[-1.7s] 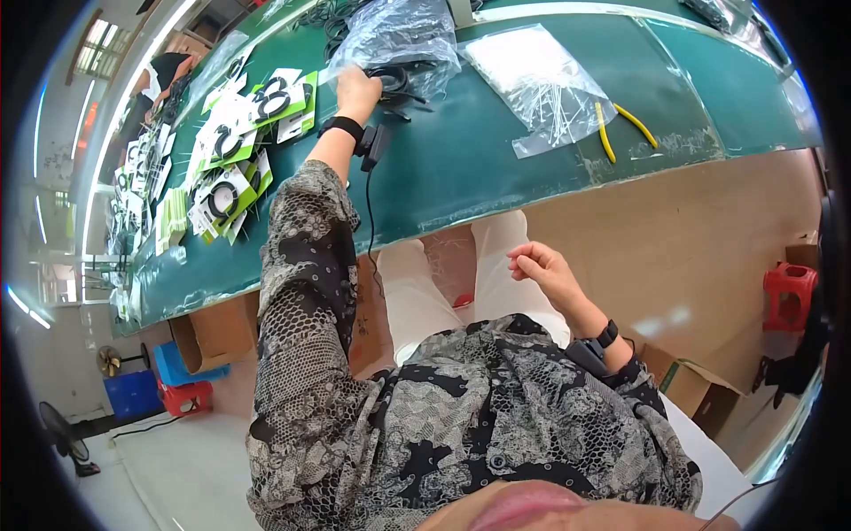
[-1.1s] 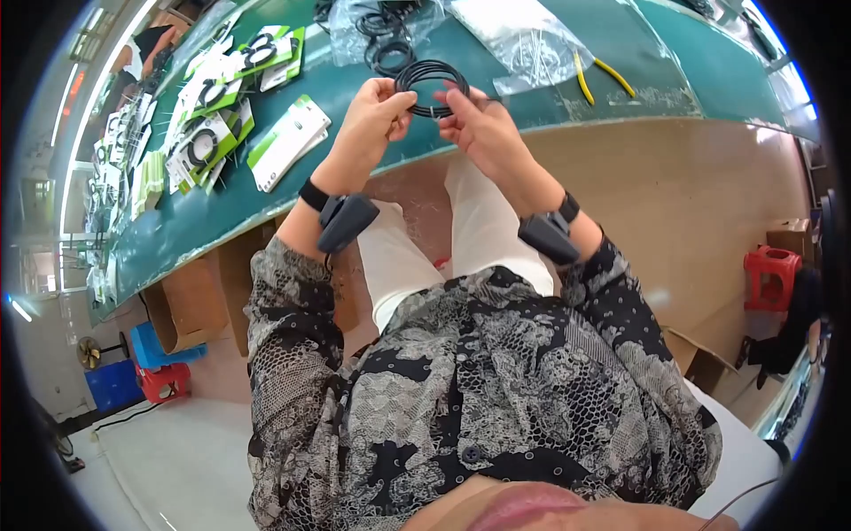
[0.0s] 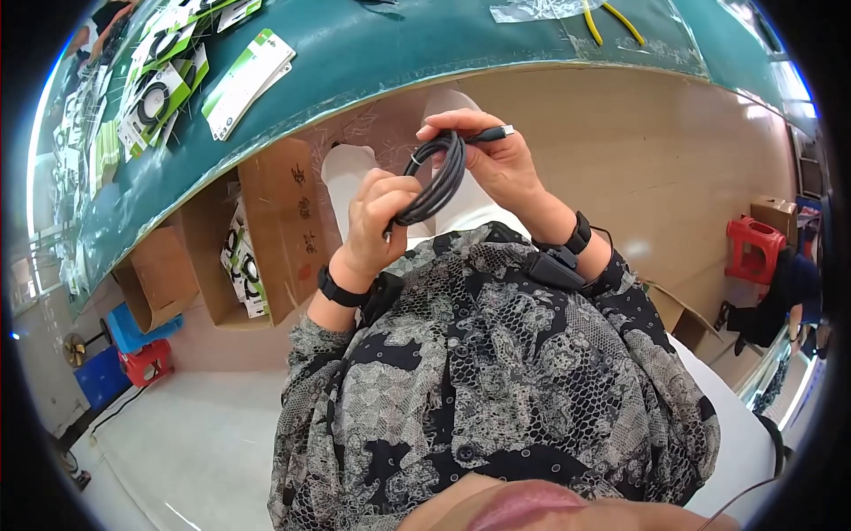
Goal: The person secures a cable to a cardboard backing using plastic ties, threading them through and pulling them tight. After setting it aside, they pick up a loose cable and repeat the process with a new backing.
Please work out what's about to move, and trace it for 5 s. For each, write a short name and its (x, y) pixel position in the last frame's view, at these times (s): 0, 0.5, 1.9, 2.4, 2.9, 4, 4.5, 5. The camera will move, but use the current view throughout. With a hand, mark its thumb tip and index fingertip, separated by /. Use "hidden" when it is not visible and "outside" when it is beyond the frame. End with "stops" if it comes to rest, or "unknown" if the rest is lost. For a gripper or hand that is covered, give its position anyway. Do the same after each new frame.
coiled black USB cable: (432, 177) (415, 148) (435, 144) (443, 159) (427, 160) (435, 222) (430, 248) (429, 240)
left hand: (412, 198)/(413, 191) (388, 158)/(395, 151) (357, 146)/(380, 156) (423, 187)/(423, 176) (403, 162)/(408, 156) (395, 214)/(427, 229) (396, 232)/(423, 246) (399, 215)/(426, 225)
right hand: (456, 145)/(433, 113) (449, 158)/(424, 138) (484, 134)/(448, 129) (486, 141)/(456, 136) (468, 165)/(447, 169) (472, 186)/(448, 206) (454, 212)/(445, 234) (443, 222)/(443, 248)

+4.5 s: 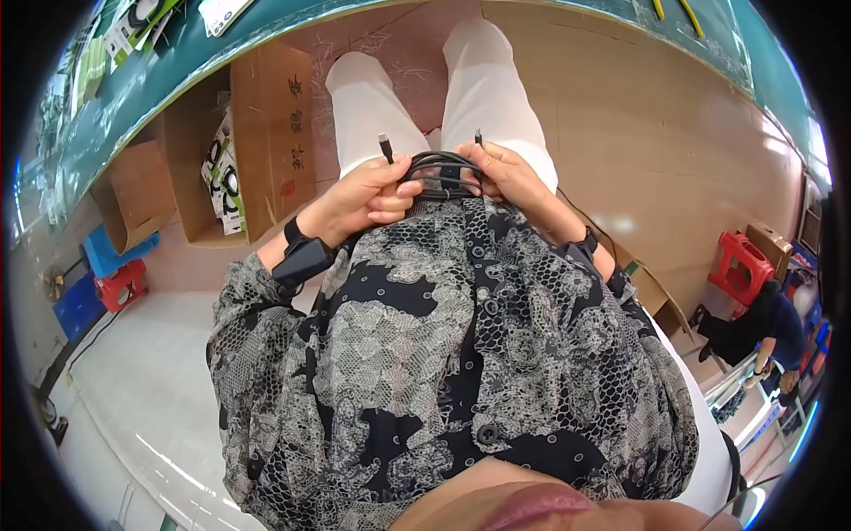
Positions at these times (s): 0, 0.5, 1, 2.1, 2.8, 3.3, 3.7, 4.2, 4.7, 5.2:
coiled black USB cable: (441, 174) (442, 164) (438, 101) outside outside (394, 9) (395, 11) (396, 11) (405, 11) (407, 16)
green and white cardboard backing: (226, 11) (226, 11) (226, 11) outside (385, 3) (405, 13) (407, 15) (412, 17) (425, 19) (429, 18)
left hand: (405, 150)/(434, 171) (413, 132)/(440, 148) (377, 67)/(414, 64) (405, 73)/(396, 58) (396, 10)/(398, 6) (394, 30)/(407, 16) unknown
right hand: (476, 139)/(460, 162) (465, 147)/(457, 177) (501, 82)/(473, 113) outside (465, 13)/outside (434, 38)/(415, 24) (462, 35)/(449, 14) (454, 31)/(422, 20) (442, 41)/(441, 28) (432, 45)/(449, 23)

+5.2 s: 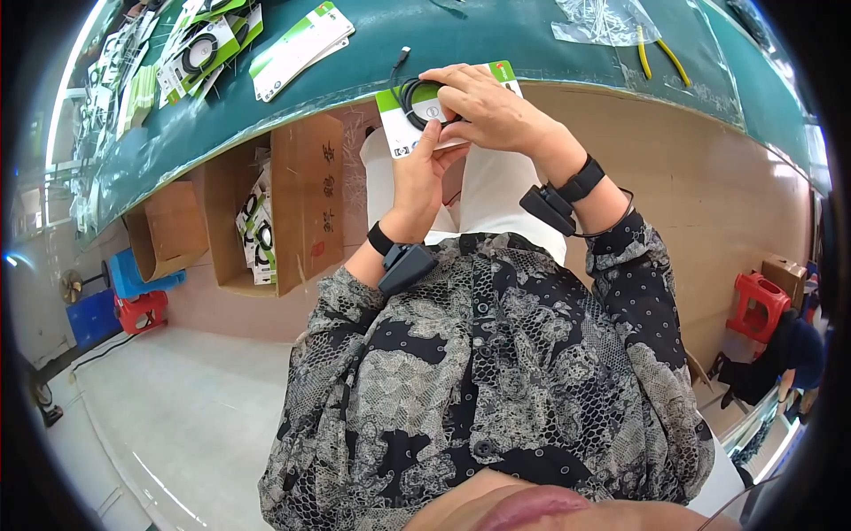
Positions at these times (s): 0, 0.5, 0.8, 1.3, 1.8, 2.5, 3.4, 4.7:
coiled black USB cable: (428, 105) (429, 92) (432, 90) (442, 88) (442, 86) (454, 74) (472, 78) (469, 79)
green and white cardboard backing: (445, 108) (443, 110) (465, 101) (470, 99) (472, 98) (494, 83) (515, 85) (514, 79)
white plastic zip tie: hidden hidden hidden hidden (613, 26) (561, 125) hidden (504, 134)
left hand: (432, 121)/(443, 111) (435, 113)/(443, 102) (438, 110)/(442, 102) (446, 106)/(448, 104) (447, 106)/(447, 105) (450, 91)/(454, 94) (460, 97)/(475, 102) (454, 98)/(480, 100)
right hand: (448, 131)/(461, 111) (480, 80)/(484, 53) (626, 24)/(633, 31) (612, 18)/(625, 25) (616, 19)/(623, 24) (572, 135)/(577, 131) (516, 133)/(521, 127) (517, 140)/(523, 138)

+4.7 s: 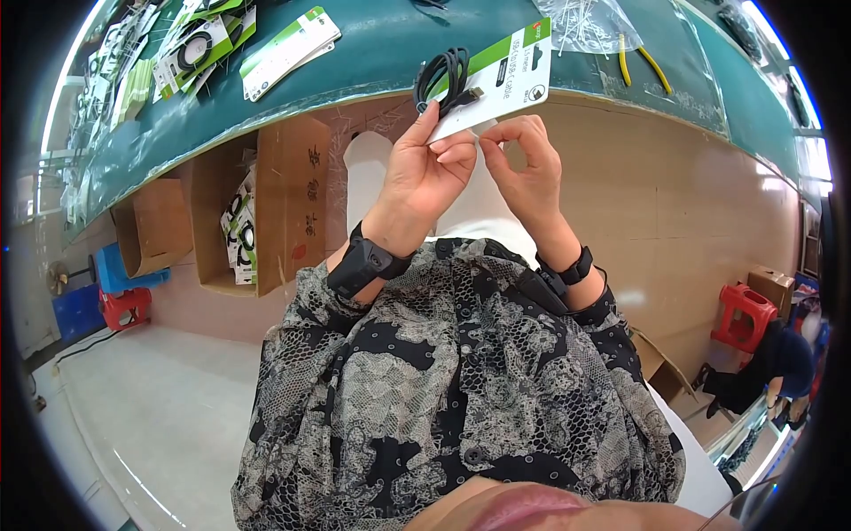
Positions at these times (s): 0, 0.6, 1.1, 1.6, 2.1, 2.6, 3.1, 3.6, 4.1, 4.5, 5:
coiled black USB cable: (443, 82) (413, 61) (417, 65) (421, 70) (421, 71) (429, 82) (450, 102) (466, 109) (535, 290) (557, 304) (555, 305)
green and white cardboard backing: (487, 82) (429, 63) (403, 61) (467, 78) (467, 87) (461, 102) (458, 106) (470, 108) (514, 181) stops
white plastic zip tie: (475, 135) (449, 124) (435, 127) (426, 115) (461, 135) (466, 147) hidden hidden hidden hidden hidden
left hand: (427, 100)/(452, 103) (405, 99)/(429, 95) (405, 101)/(423, 90) (409, 101)/(443, 96) (424, 97)/(436, 82) (432, 111)/(430, 95) (436, 124)/(434, 108) (447, 137)/(441, 117) (472, 192)/(486, 168) (467, 184)/(485, 163) (469, 181)/(495, 163)
right hand: (487, 141)/(493, 139) (487, 137)/(492, 137) (466, 143)/(471, 138) (464, 134)/(467, 121) (498, 134)/(502, 124) (515, 132)/(522, 123) (476, 144)/(468, 128) (485, 162)/(480, 157) (496, 191)/(494, 180) (493, 197)/(487, 180) (509, 204)/(514, 206)

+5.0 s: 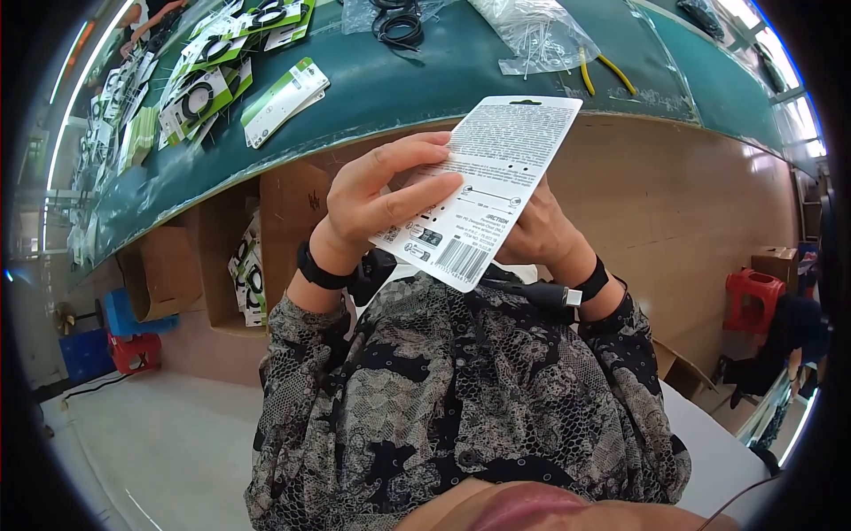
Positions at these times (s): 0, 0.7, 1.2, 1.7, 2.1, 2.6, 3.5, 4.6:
coiled black USB cable: (532, 292) (456, 132) (454, 126) (443, 133) (441, 132) (444, 127) stops
green and white cardboard backing: (481, 189) (451, 126) (449, 124) (439, 133) (438, 130) (439, 122) stops
white plastic zip tie: hidden (475, 160) (460, 147) (456, 146) (453, 145) (449, 145) stops
left hand: (444, 197)/(459, 176) (436, 152)/(428, 142) (438, 145)/(429, 139) (432, 143)/(429, 130) (432, 145)/(429, 131) (434, 147)/(428, 141) stops
right hand: (486, 216)/(491, 218) (486, 166)/(490, 168) (474, 150)/(475, 146) (471, 148)/(483, 154) (466, 149)/(479, 152) (466, 147)/(463, 141) (465, 145)/(466, 143) (459, 145)/(462, 140)

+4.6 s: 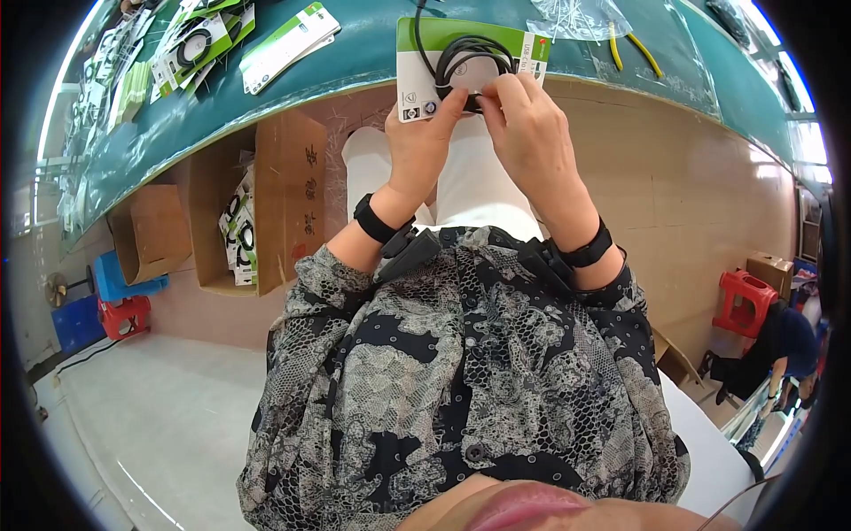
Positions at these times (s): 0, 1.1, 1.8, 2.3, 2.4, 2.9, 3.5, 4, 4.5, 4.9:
coiled black USB cable: (475, 72) (458, 104) (450, 93) (445, 108) (449, 108) (448, 115) (474, 168) (478, 183) (484, 172) (486, 207)
green and white cardboard backing: (471, 66) (479, 107) (470, 96) (463, 111) (466, 110) (456, 116) (481, 158) (469, 177) (482, 174) (485, 202)
white plastic zip tie: (476, 92) (456, 141) (449, 131) (448, 140) (453, 142) (467, 138) hidden hidden hidden hidden
left hand: (460, 96)/(457, 92) (436, 121)/(447, 106) (424, 112)/(432, 93) (420, 122)/(427, 104) (418, 124)/(429, 106) (414, 141)/(431, 123) (432, 139)/(458, 138) (448, 151)/(462, 153) (458, 169)/(466, 160) (460, 190)/(467, 180)
right hand: (489, 96)/(493, 91) (468, 137)/(469, 116) (477, 138)/(475, 125) (470, 132)/(467, 118) (463, 133)/(465, 114) (500, 118)/(476, 119) (461, 186)/(467, 145) (478, 205)/(478, 163) (482, 195)/(479, 166) (480, 199)/(472, 184)

